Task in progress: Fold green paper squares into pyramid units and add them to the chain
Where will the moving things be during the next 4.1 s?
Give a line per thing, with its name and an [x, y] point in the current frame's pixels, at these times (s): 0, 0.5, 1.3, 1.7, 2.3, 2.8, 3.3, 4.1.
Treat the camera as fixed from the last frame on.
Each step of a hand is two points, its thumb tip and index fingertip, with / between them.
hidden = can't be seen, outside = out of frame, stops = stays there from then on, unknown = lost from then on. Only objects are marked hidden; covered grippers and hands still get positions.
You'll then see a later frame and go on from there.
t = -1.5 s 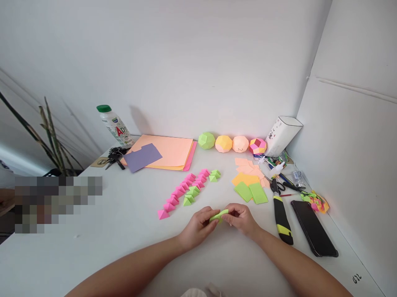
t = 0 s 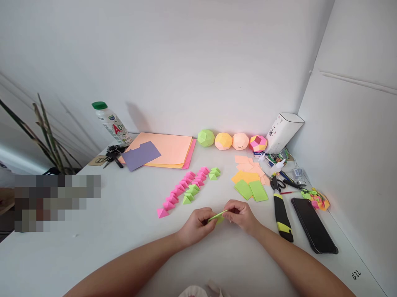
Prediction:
left hand: [217, 220]/[219, 227] [217, 221]/[214, 230] [215, 221]/[214, 230] [215, 221]/[213, 230] [216, 217]/[220, 219] [218, 215]/[217, 218] [218, 214]/[215, 219] [218, 215]/[214, 219]

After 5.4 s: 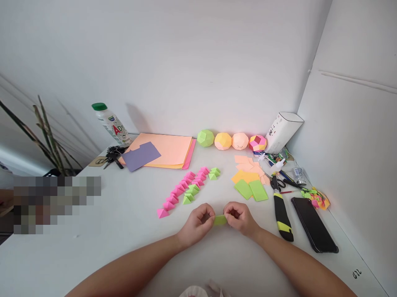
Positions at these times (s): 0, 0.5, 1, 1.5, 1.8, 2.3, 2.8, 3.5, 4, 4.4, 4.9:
left hand: [215, 218]/[212, 221] [214, 210]/[211, 214] [215, 211]/[214, 209] [219, 226]/[224, 216] [216, 220]/[223, 208] [216, 219]/[220, 207] [217, 216]/[222, 210] [218, 218]/[225, 213] [218, 218]/[224, 217] [217, 219]/[224, 217] [217, 219]/[221, 221]
right hand: [225, 216]/[228, 219] [224, 209]/[226, 215] [223, 211]/[221, 212] [221, 217]/[232, 220] [220, 219]/[227, 221] [220, 218]/[227, 223] [221, 216]/[224, 221] [222, 213]/[222, 212] [221, 214]/[223, 215] stops

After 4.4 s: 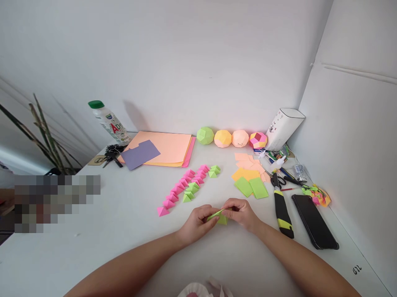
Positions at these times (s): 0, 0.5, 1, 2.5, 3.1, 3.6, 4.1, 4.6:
left hand: [218, 217]/[224, 215] [217, 216]/[221, 219] [219, 215]/[218, 218] [220, 213]/[216, 212] [220, 212]/[216, 216] [218, 211]/[216, 214] stops

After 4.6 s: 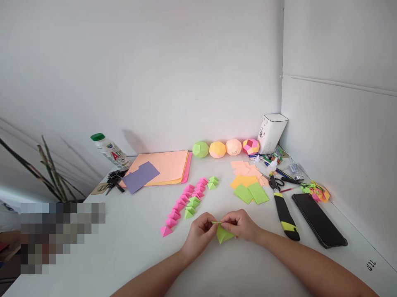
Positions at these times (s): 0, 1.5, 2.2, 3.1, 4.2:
left hand: [218, 223]/[216, 228] [218, 224]/[216, 228] [218, 226]/[217, 231] [216, 220]/[213, 224] [214, 219]/[212, 215]
right hand: [221, 225]/[220, 229] [222, 225]/[221, 229] [223, 227]/[222, 229] [223, 221]/[226, 222] [224, 221]/[222, 219]

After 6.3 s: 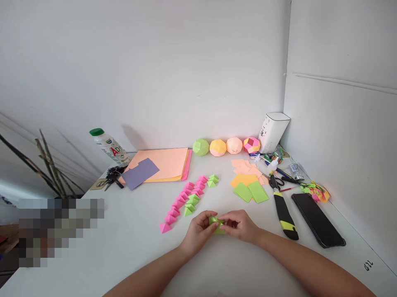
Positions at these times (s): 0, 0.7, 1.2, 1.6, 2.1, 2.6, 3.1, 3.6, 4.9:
folded green paper: [217, 225] [219, 228] [219, 228] [220, 228] [219, 230] [220, 233] [221, 230] [221, 233] [218, 213]
left hand: [219, 222]/[217, 216] [219, 223]/[223, 225] [218, 222]/[222, 224] [219, 222]/[223, 224] [219, 223]/[223, 226] [220, 225]/[222, 231] [216, 219]/[207, 232] [218, 225]/[217, 230] [214, 213]/[212, 219]
right hand: [221, 227]/[216, 223] [220, 223]/[219, 225] [221, 222]/[220, 224] [222, 222]/[223, 228] [223, 225]/[224, 228] [224, 226]/[224, 229] [226, 224]/[231, 227] [225, 226]/[229, 233] [222, 222]/[224, 221]

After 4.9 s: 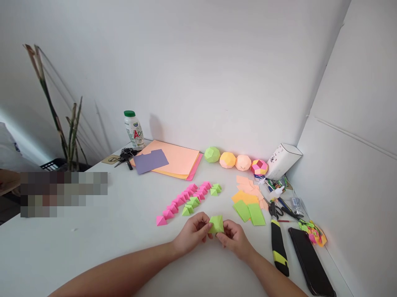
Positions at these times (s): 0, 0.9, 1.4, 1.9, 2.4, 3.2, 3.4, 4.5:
folded green paper: [216, 224] [214, 233] [214, 233] [214, 234] [213, 234] [215, 233] [214, 231] [215, 234]
left hand: [213, 222]/[209, 228] [217, 232]/[216, 227] [215, 232]/[216, 228] [216, 232]/[216, 229] [216, 233]/[216, 229] [217, 231]/[212, 231] [216, 231]/[213, 233] [214, 234]/[215, 239]

